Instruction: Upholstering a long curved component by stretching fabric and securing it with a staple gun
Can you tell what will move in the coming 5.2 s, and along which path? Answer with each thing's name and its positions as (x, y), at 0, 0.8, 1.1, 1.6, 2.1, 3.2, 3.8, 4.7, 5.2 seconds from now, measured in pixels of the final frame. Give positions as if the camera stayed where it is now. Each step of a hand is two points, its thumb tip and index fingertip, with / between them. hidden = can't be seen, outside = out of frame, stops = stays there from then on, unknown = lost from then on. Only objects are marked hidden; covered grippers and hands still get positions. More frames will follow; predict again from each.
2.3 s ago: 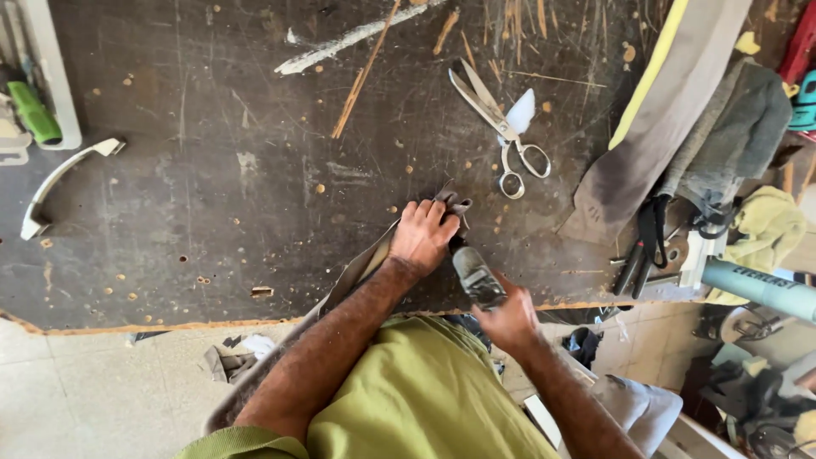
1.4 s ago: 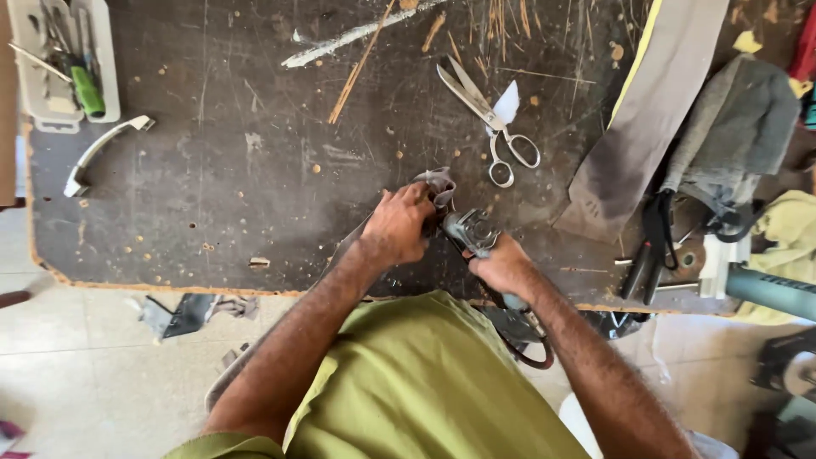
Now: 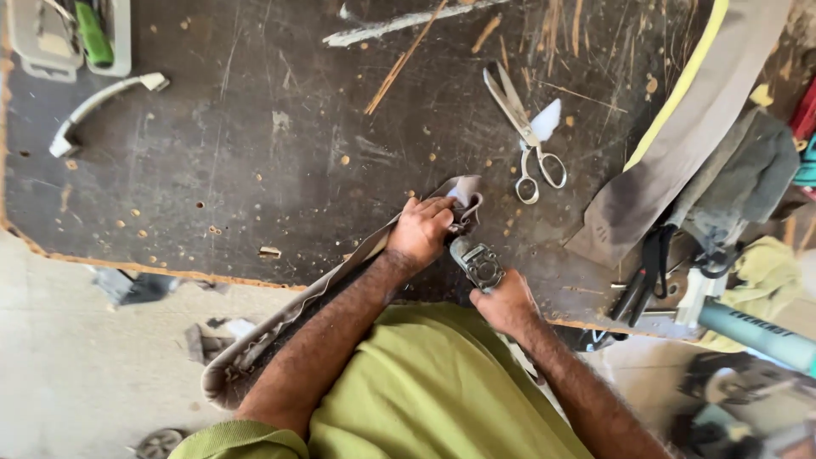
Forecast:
long curved component covered in taupe fabric: (331, 283) (333, 283) (329, 279) (325, 283) (330, 278) (346, 270) (486, 246) (350, 248) (380, 148)
pneumatic staple gun: (478, 264) (504, 281) (480, 287) (473, 289) (481, 290) (545, 262) stops
left hand: (458, 221)/(449, 222) (448, 258)/(438, 207) (443, 242)/(443, 212) (441, 239)/(440, 210) (433, 232)/(441, 209) (426, 289)/(431, 238) (455, 272)/(458, 250) (436, 215)/(413, 223) (452, 286)/(441, 265)
right hand: (468, 292)/(477, 285) (489, 312)/(495, 319) (476, 311)/(481, 304) (456, 316)/(471, 313) (453, 308)/(463, 299) (488, 268)/(491, 249) (518, 247)/(526, 204) (472, 254)/(463, 246) (431, 280)/(423, 278)

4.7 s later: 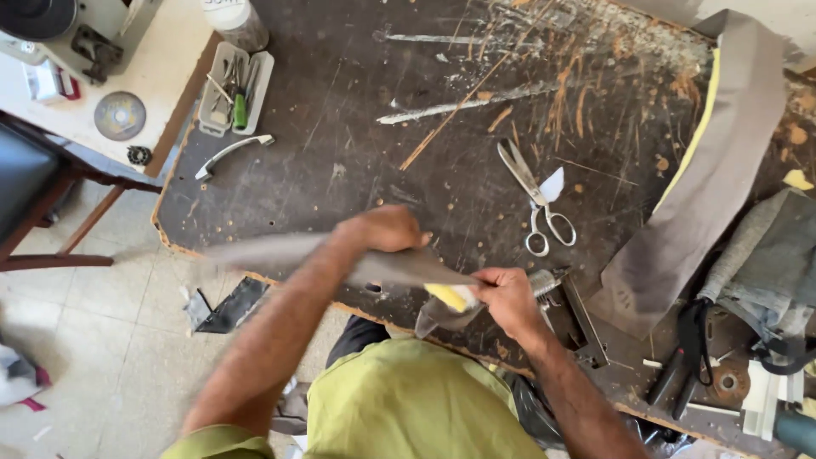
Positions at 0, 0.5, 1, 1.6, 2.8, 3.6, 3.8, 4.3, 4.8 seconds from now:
long curved component covered in taupe fabric: (363, 261) (405, 196) (406, 201) (406, 200) (400, 198) (401, 196) (403, 193) (395, 192) (400, 201)
left hand: (431, 237)/(417, 247) (449, 311)/(441, 292) (398, 328)/(400, 332) (399, 332)/(372, 329) (382, 277)/(369, 292) (399, 285)/(401, 300) (396, 283)/(393, 281) (432, 302)/(426, 293) (423, 295)/(427, 289)
right hand: (471, 286)/(463, 278) (442, 319)/(437, 318) (432, 310)/(429, 314) (395, 327)/(404, 319) (411, 323)/(415, 324) (414, 288)/(420, 283) (414, 276)/(422, 286) (426, 276)/(433, 285) (435, 292)/(443, 285)

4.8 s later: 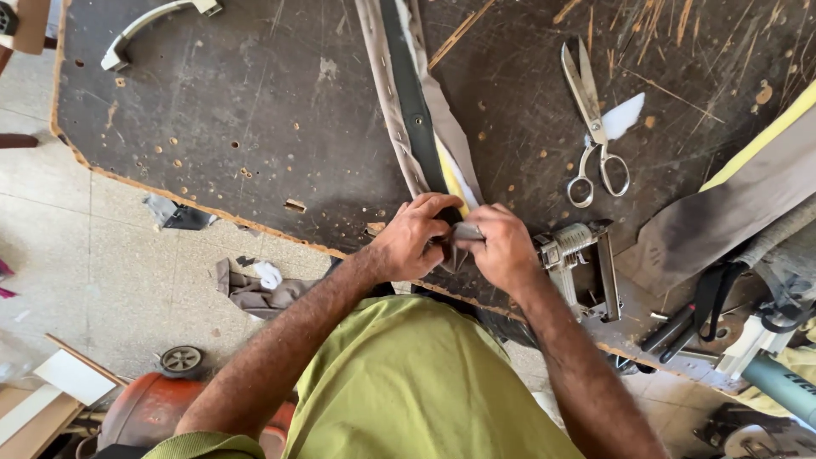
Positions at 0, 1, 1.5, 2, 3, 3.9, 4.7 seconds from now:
long curved component covered in taupe fabric: (417, 121) (432, 126) (442, 126) (457, 137) (442, 127) (425, 129) (427, 152)
pneumatic staple gun: (583, 265) (568, 297) (482, 312) (475, 310) (468, 300) (594, 295) (594, 295)
left hand: (439, 250)/(443, 242) (454, 243)/(445, 237) (439, 235)/(444, 236) (443, 238)/(442, 245) (439, 245)/(436, 248) (431, 242)/(428, 243) (398, 296)/(406, 280)
right hand: (453, 245)/(463, 237) (525, 318)/(537, 320) (460, 332)/(463, 327) (449, 329)/(451, 318) (442, 327)/(445, 308) (456, 283)/(477, 274) (401, 319)/(419, 323)

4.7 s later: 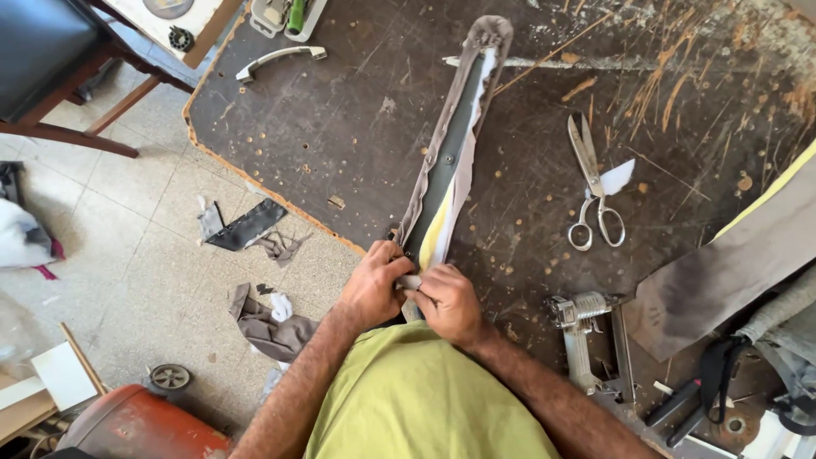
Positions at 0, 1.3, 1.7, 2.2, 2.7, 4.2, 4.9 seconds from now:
long curved component covered in taupe fabric: (449, 158) (456, 159) (442, 152) (446, 158) (451, 144) (528, 177) (538, 172)
left hand: (402, 289)/(413, 272) (434, 258)/(411, 238) (429, 268)/(425, 239) (424, 280)/(430, 246) (422, 269)/(429, 239) (444, 238)/(436, 225) (449, 231)/(452, 218)
right hand: (402, 287)/(417, 298) (446, 248)/(449, 242) (445, 232)/(432, 233) (422, 281)/(426, 257) (417, 271)/(433, 267) (450, 224)/(461, 251) (455, 226)/(459, 244)

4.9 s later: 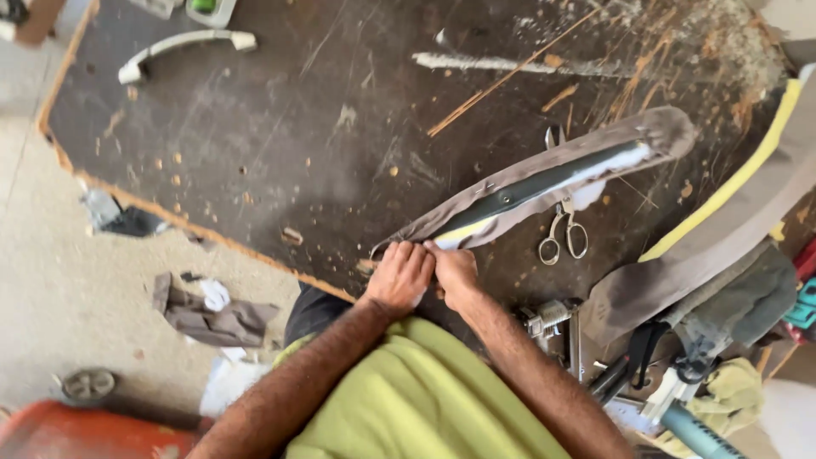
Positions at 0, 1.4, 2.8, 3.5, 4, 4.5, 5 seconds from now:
long curved component covered in taupe fabric: (516, 194) (530, 197) (525, 205) (549, 211) (537, 207) (524, 193) (523, 187)
pneumatic staple gun: (553, 329) (553, 329) (496, 289) (529, 321) (529, 321) (523, 307) (547, 276)
left hand: (428, 264)/(430, 248) (426, 242)/(417, 244) (431, 248)/(419, 248) (458, 252)/(449, 217) (477, 219)/(460, 216) (473, 214)/(461, 214) (479, 217)/(470, 216)
right hand: (427, 244)/(430, 260) (511, 353)/(564, 318) (496, 319)/(506, 299) (477, 230)/(489, 223) (472, 208)/(483, 209) (497, 334)/(529, 294) (520, 286)/(526, 317)

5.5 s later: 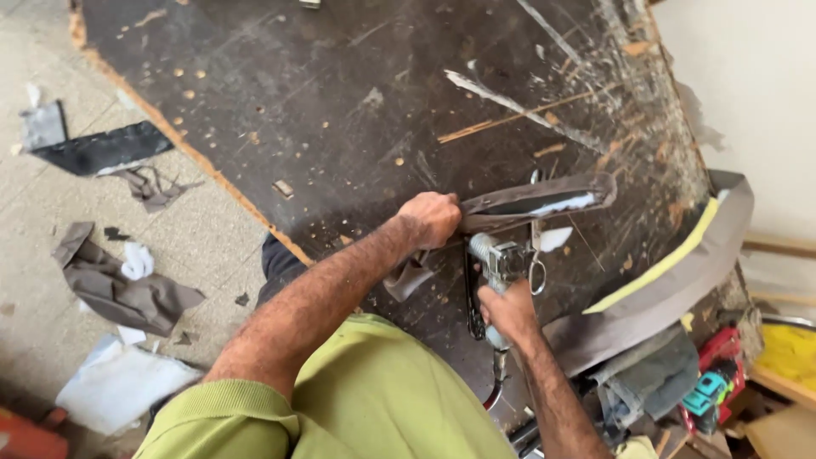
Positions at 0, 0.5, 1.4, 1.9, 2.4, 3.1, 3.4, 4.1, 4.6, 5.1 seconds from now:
long curved component covered in taupe fabric: (495, 208) (497, 210) (495, 197) (506, 192) (503, 190) (504, 187) (503, 185) (509, 201) (519, 211) (521, 205)
pneumatic staple gun: (497, 270) (483, 303) (522, 357) stops
large metal scissors: (535, 236) (535, 236) (535, 236) (526, 235) (488, 330) (471, 343) (459, 334) (464, 329) (440, 295) (441, 303)
left hand: (450, 227)/(446, 227) (453, 224)/(446, 223) (395, 259)/(431, 233) (423, 279)/(439, 265) (430, 282)/(446, 273) (444, 305)/(444, 294) (451, 306)/(450, 301) (486, 324)/(475, 318) (516, 370)/(500, 365) outside
right hand: (476, 292)/(474, 313) (469, 327)/(472, 349) (403, 292)/(419, 271) (507, 277)/(518, 272) (478, 377)/(483, 367) (435, 391)/(475, 365) (453, 373)/(471, 369) (445, 361)/(470, 345) (460, 346)/(474, 334) (417, 341)/(449, 349)

